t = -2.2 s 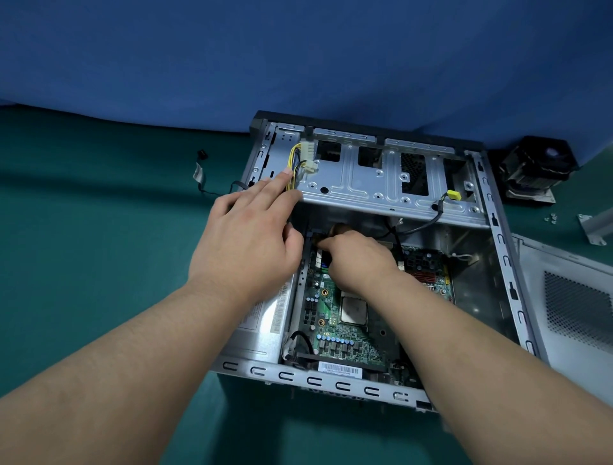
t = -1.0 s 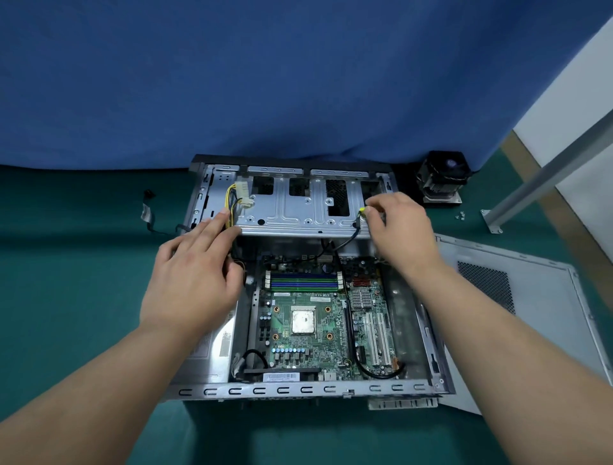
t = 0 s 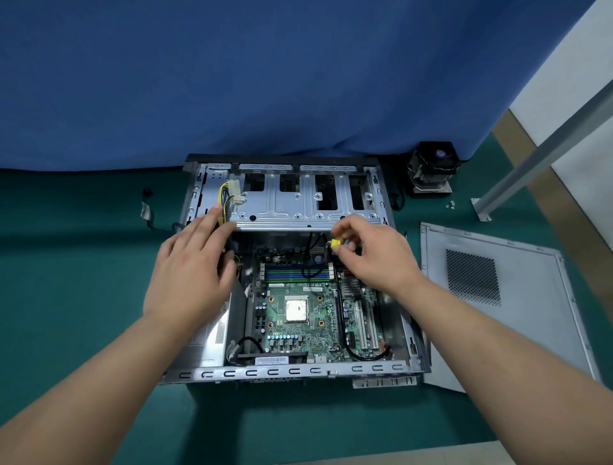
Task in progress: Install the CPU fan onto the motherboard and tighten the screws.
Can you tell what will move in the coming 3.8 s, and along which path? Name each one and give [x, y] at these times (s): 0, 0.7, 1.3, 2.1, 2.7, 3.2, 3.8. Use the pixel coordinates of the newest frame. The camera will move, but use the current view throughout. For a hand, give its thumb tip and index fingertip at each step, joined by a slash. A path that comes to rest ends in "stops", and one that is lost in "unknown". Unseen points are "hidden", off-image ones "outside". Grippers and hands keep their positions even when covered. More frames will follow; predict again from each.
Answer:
black cable with yellow connector: [335, 244] [336, 241] [346, 262] [367, 265] hidden hidden hidden
left hand: [226, 253]/[230, 225] [330, 245]/[331, 247] [334, 263]/[347, 262] [369, 264]/[369, 263] [373, 267]/[371, 262] stops
right hand: [336, 246]/[334, 232] [340, 242]/[343, 232] [328, 204]/[320, 180] stops

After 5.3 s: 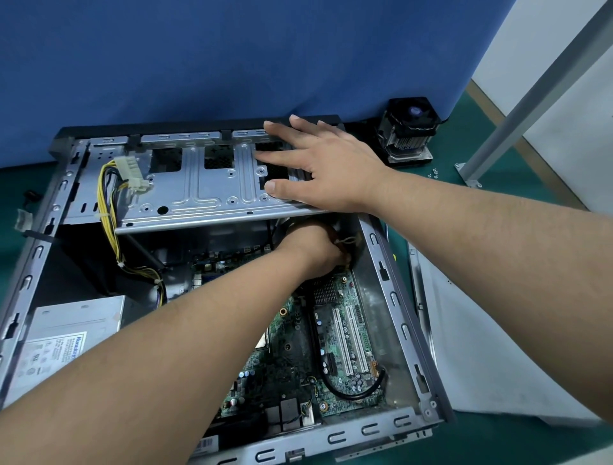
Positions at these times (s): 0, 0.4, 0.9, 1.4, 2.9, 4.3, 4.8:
black cable with white label: [25, 221] [25, 221] [25, 221] [25, 221] [25, 221] [256, 176] [265, 194]
left hand: [348, 256]/[338, 252] [349, 253]/[337, 224] [346, 258]/[335, 234] [265, 250]/[277, 229] [99, 242]/[93, 194] [33, 261]/[32, 265] outside/[22, 204]
right hand: [269, 180]/[256, 151] [268, 180]/[256, 151] [269, 181]/[257, 152] [268, 180]/[257, 151] [254, 175]/[244, 138] [188, 71]/[182, 68] [287, 128]/[272, 129]

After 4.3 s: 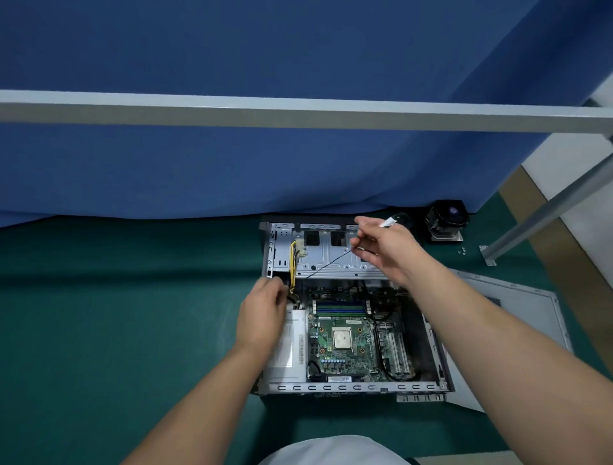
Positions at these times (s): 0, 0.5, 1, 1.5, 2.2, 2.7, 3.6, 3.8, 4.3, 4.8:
black cable with white label: [352, 248] [355, 258] [349, 248] [334, 255] [327, 259] [329, 265] [345, 284] [351, 277] [328, 254] [313, 253]
left hand: [281, 294]/[285, 297] [264, 278]/[275, 268] [265, 260]/[263, 253] [350, 274]/[350, 270] [365, 278]/[368, 272] [372, 280]/[373, 280] [378, 320]/[380, 317] [384, 313]/[386, 311] [396, 288]/[392, 281] [394, 282]/[390, 275]
right hand: [358, 227]/[354, 223] [393, 250]/[386, 250] [401, 254]/[391, 255] [367, 265]/[363, 262] [369, 274]/[365, 274] [381, 266]/[379, 266] [371, 255]/[359, 235] stops

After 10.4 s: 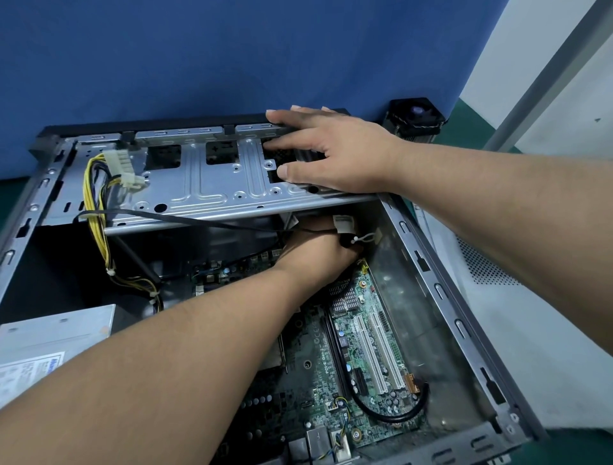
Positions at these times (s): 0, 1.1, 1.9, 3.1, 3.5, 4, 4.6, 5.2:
black cable with white label: [259, 229] [246, 228] [243, 223] [258, 241] [258, 241] [258, 241] [202, 244] [218, 248]
yellow and black power cable bundle: [96, 206] [96, 206] [96, 206] [96, 206] [96, 206] [96, 206] [101, 202] [155, 214]
left hand: [362, 236]/[356, 232] [358, 246]/[350, 239] [348, 277]/[352, 242] [101, 264]/[64, 222] [77, 261]/[58, 207] [50, 277]/[46, 203] [82, 220]/[67, 207] [115, 239]/[116, 233]
right hand: [279, 166]/[266, 145] [280, 165]/[267, 146] [280, 165]/[268, 146] [274, 161]/[264, 150] [262, 156]/[257, 151] [193, 148]/[217, 153] [131, 206]/[147, 209] [159, 224]/[164, 222]

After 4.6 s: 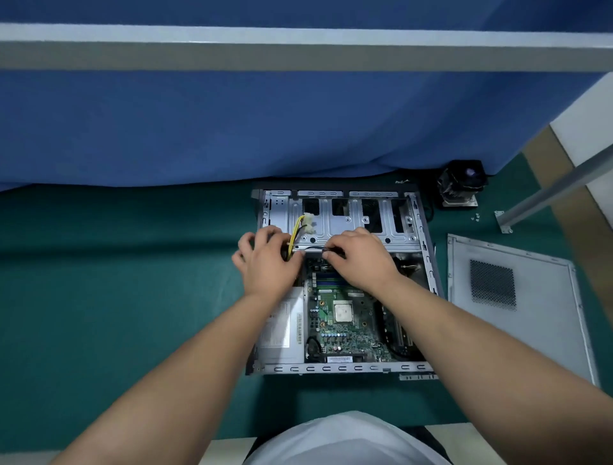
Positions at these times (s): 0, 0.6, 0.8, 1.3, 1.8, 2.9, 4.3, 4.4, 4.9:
black cable with white label: [324, 249] [337, 257] [345, 257] [350, 268] [356, 257] [351, 269] [360, 271] stops
yellow and black power cable bundle: [296, 233] [321, 244] [334, 248] [336, 256] [342, 265] [350, 312] [368, 289] [365, 289] [348, 305]
left hand: [302, 251]/[289, 239] [314, 261]/[311, 256] [324, 272]/[324, 266] [328, 274]/[334, 273] [344, 277]/[330, 293] [335, 277]/[334, 269] [365, 305]/[363, 289] [365, 305]/[362, 288] [319, 275]/[314, 277]
right hand: [326, 250]/[326, 247] [341, 264]/[336, 258] [346, 266]/[338, 259] [350, 274]/[344, 272] [361, 259]/[360, 248] [359, 305]/[361, 305] [367, 300]/[368, 296] [367, 299]/[366, 295] [371, 298]/[383, 281]

